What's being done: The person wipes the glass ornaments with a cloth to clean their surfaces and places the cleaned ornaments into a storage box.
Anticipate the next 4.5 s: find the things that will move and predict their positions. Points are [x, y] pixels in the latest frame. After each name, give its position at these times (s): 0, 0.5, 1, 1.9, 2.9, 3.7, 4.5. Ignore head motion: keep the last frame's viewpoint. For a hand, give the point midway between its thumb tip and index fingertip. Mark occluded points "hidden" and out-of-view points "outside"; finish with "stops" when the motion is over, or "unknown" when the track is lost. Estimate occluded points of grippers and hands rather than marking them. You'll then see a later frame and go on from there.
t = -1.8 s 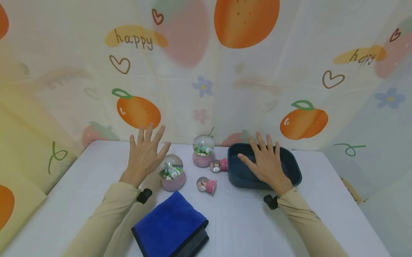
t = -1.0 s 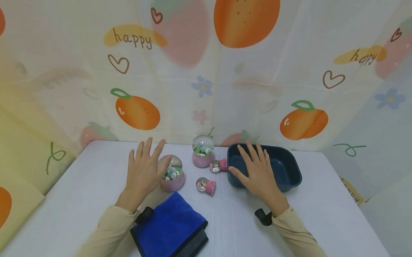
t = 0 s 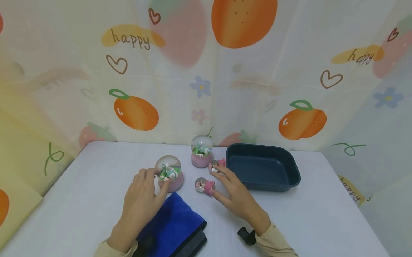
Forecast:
blue cleaning cloth: [173, 226] [173, 226] [175, 226] [176, 211] [181, 194] [185, 193] [193, 199]
small snow globe with bright pink base: [205, 186] [205, 186] [208, 188] [213, 193] [203, 196] [201, 195] [209, 191]
left hand: [162, 178] [174, 197] [172, 203] [168, 190] [170, 183] [180, 184] [189, 184]
right hand: [207, 182] [203, 187] [207, 190] [210, 194] [203, 191] [203, 194] [206, 190]

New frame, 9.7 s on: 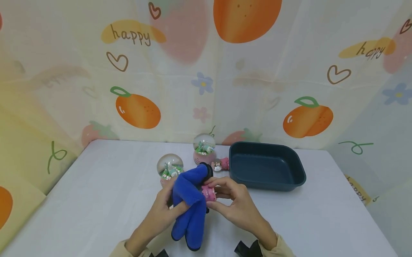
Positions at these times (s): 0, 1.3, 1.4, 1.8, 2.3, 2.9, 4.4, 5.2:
left hand: [187, 187] [190, 190] [191, 190] [187, 189] [189, 188] [185, 188] [190, 194] [192, 196]

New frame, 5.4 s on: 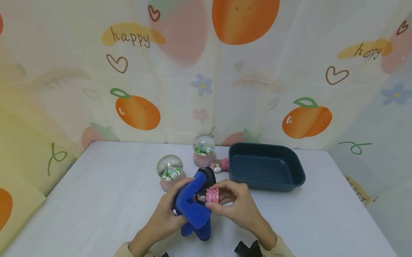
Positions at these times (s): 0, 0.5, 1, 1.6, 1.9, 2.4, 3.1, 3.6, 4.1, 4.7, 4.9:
small snow globe with bright pink base: [209, 196] [211, 193] [209, 195] [212, 188] [211, 185] [215, 188] [212, 187] [210, 191] [209, 200] stops
left hand: [193, 194] [191, 192] [191, 194] [193, 192] [193, 191] [188, 188] [182, 186] [184, 187] [185, 194] [190, 197] [188, 196]
right hand: [205, 196] [208, 193] [205, 194] [208, 186] [205, 183] [209, 187] [210, 186] [207, 189] [204, 199] [205, 201] [205, 202]

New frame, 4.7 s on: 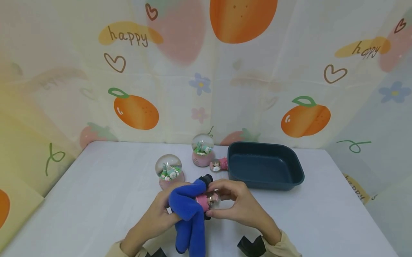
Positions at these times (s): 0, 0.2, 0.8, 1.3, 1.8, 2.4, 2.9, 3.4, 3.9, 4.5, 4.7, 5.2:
left hand: [188, 196] [187, 196] [189, 193] [183, 192] [186, 193] [188, 195] [184, 194] [184, 194] [182, 189] [189, 195] [186, 192] [191, 195]

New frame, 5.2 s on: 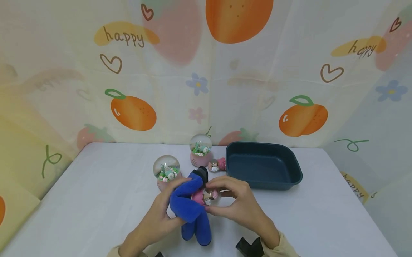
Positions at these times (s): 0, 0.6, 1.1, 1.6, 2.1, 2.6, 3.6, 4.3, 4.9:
blue cleaning cloth: [189, 206] [188, 204] [192, 214] [190, 213] [193, 213] [189, 212] [188, 211] [187, 209] [185, 205]
right hand: [203, 197] [200, 200] [200, 205] [202, 204] [204, 201] [204, 198] [206, 195] [205, 193] [204, 190]

